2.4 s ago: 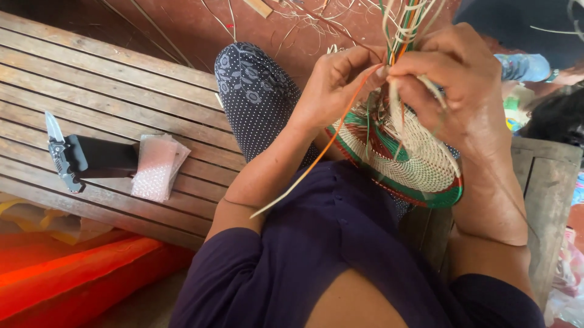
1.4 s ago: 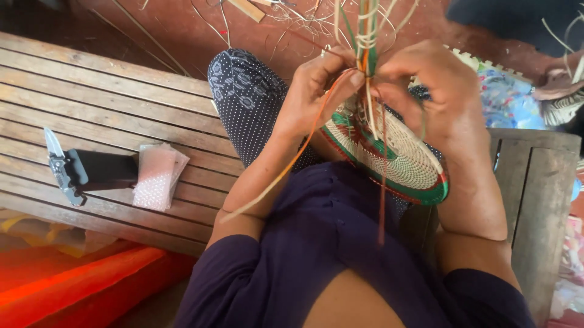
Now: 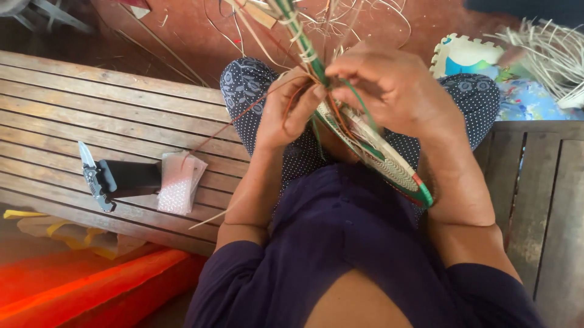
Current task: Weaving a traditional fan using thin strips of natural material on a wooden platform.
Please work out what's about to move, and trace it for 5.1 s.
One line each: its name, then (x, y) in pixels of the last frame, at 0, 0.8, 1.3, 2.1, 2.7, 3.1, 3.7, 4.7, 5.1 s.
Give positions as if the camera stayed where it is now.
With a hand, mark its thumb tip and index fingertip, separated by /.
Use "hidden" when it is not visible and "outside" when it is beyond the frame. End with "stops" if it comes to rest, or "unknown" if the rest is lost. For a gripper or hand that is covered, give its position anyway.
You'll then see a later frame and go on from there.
woven cream, green and red fan with loose strips: (360, 137) (354, 143) (352, 137) (349, 142) (346, 142) (352, 142) (358, 139) stops
left hand: (324, 86)/(330, 88) (311, 90)/(308, 96) (310, 89)/(320, 82) (324, 81)/(329, 88) (333, 87)/(340, 87) (339, 85)/(349, 83) (344, 82)/(345, 82) (327, 75)/(338, 81) (339, 69)/(351, 72)
right hand: (332, 95)/(328, 73) (317, 87)/(311, 90) (344, 101)/(347, 101) (334, 83)/(334, 80) (340, 84)/(345, 75) (348, 73)/(335, 76) (349, 65)/(353, 65) (347, 81)/(345, 85) (362, 57)/(367, 66)

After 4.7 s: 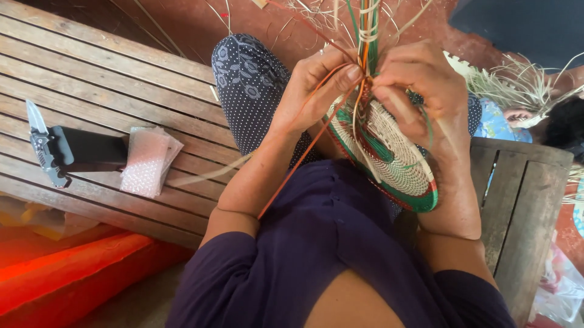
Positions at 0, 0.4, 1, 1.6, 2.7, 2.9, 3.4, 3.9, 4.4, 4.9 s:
left hand: (358, 70)/(364, 78) (374, 66)/(380, 71) (372, 63)/(381, 63) (374, 71)/(370, 79) (371, 62)/(383, 62) (374, 61)/(374, 75) (380, 67)/(395, 60) (380, 62)/(395, 53) (374, 62)/(395, 49) (376, 66)/(396, 52)
right hand: (375, 80)/(374, 84) (401, 56)/(401, 67) (379, 83)/(379, 83) (391, 81)/(389, 82) (370, 68)/(364, 70) (382, 52)/(378, 56) (414, 48)/(414, 51) (394, 65)/(395, 57) (379, 72)/(381, 64) (395, 61)/(391, 56)

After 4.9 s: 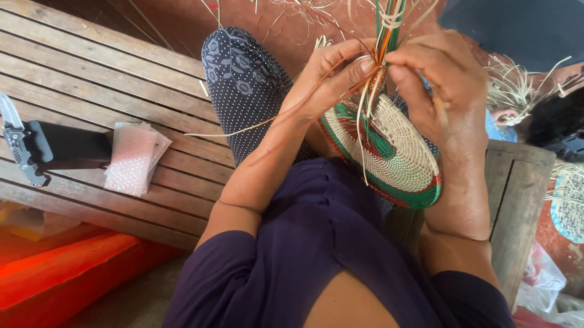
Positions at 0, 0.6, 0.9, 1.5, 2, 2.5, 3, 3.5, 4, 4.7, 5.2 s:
woven cream, green and red fan with loose strips: (380, 139) (381, 139) (382, 140) (387, 142) (386, 142) (386, 145) (384, 146) (382, 146) (386, 149) stops
left hand: (374, 65)/(394, 51) (376, 64)/(392, 49) (376, 65)/(378, 74) (382, 70)/(392, 55) (381, 75)/(389, 61) (373, 81)/(378, 79) (376, 73)/(374, 87) (380, 79)/(378, 91) (381, 82)/(382, 94) (381, 86)/(388, 83) (377, 85)/(376, 89)
right hand: (394, 60)/(390, 55) (390, 66)/(393, 63) (377, 70)/(373, 58) (399, 63)/(398, 56) (396, 73)/(399, 68) (380, 104)/(381, 101) (391, 97)/(392, 91) (383, 84)/(382, 89) (404, 89)/(395, 83) (384, 95)/(384, 87) (378, 90)/(374, 91)

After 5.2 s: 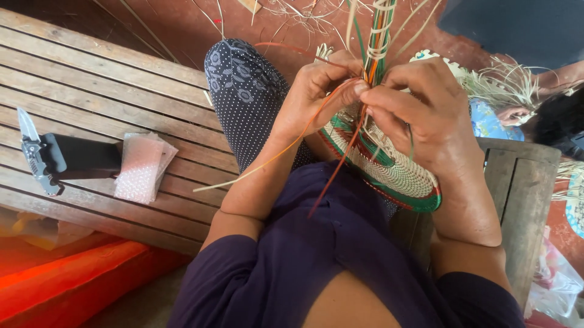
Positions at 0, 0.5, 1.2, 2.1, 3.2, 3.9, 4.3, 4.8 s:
woven cream, green and red fan with loose strips: (379, 150) (382, 147) (357, 148) (348, 149) (369, 133) (375, 117) (379, 110) (364, 119)
left hand: (367, 87)/(368, 91) (358, 85)/(367, 82) (309, 95)/(318, 91) (306, 102)/(310, 92) (315, 73)/(309, 78) (346, 35)/(337, 47) (381, 20)/(382, 21) (379, 60)/(351, 70)
right hand: (369, 92)/(365, 93) (373, 71)/(359, 82) (336, 97)/(352, 103) (320, 110)/(314, 103) (326, 54)/(318, 56) (403, 47)/(386, 27) (406, 54)/(391, 44) (384, 77)/(384, 86)

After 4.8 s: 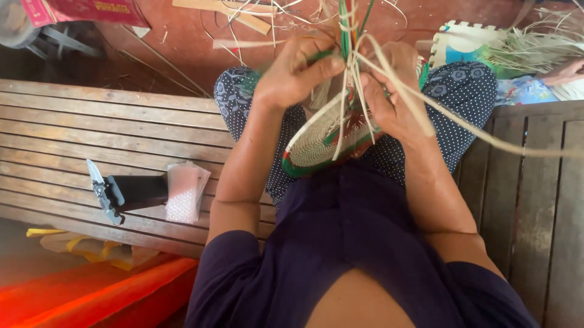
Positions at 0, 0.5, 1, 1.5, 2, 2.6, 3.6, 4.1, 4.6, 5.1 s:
left hand: (344, 63)/(325, 77) (340, 70)/(322, 94) (341, 71)/(347, 71) (341, 70)/(332, 88) (342, 70)/(340, 84) (325, 70)/(326, 76) (323, 75)/(327, 76) (327, 75)/(334, 66) (326, 75)/(329, 68) (325, 70)/(318, 92)
right hand: (360, 76)/(366, 82) (355, 93)/(354, 78) (338, 83)/(337, 57) (330, 92)/(332, 94) (337, 82)/(339, 85) (321, 67)/(325, 60) (326, 72)/(326, 63) (332, 88)/(330, 92) (320, 67)/(336, 54) (332, 88)/(339, 91)

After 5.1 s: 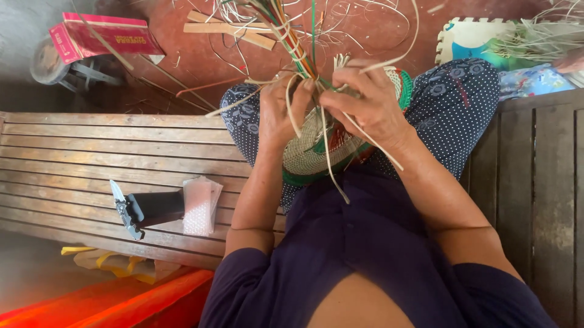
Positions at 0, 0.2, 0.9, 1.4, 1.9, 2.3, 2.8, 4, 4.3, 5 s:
woven cream, green and red fan with loose strips: (339, 128) (339, 128) (346, 125) (344, 142) (341, 145) (342, 145) (332, 144) (325, 138) stops
left hand: (310, 81)/(307, 101) (313, 81)/(312, 96) (294, 71)/(311, 64) (310, 90)/(311, 94) (300, 96)/(301, 106) (300, 99)/(302, 102) (293, 105)/(297, 111) (281, 102)/(292, 88) (280, 101)/(288, 99) (277, 100)/(286, 95)
right hand: (319, 96)/(326, 99) (321, 106)/(320, 98) (363, 90)/(356, 71) (355, 124)/(357, 123) (304, 103)/(301, 103) (316, 109)/(308, 113) (282, 114)/(297, 106) (298, 106)/(289, 86) (282, 107)/(284, 91) (288, 117)/(288, 113)

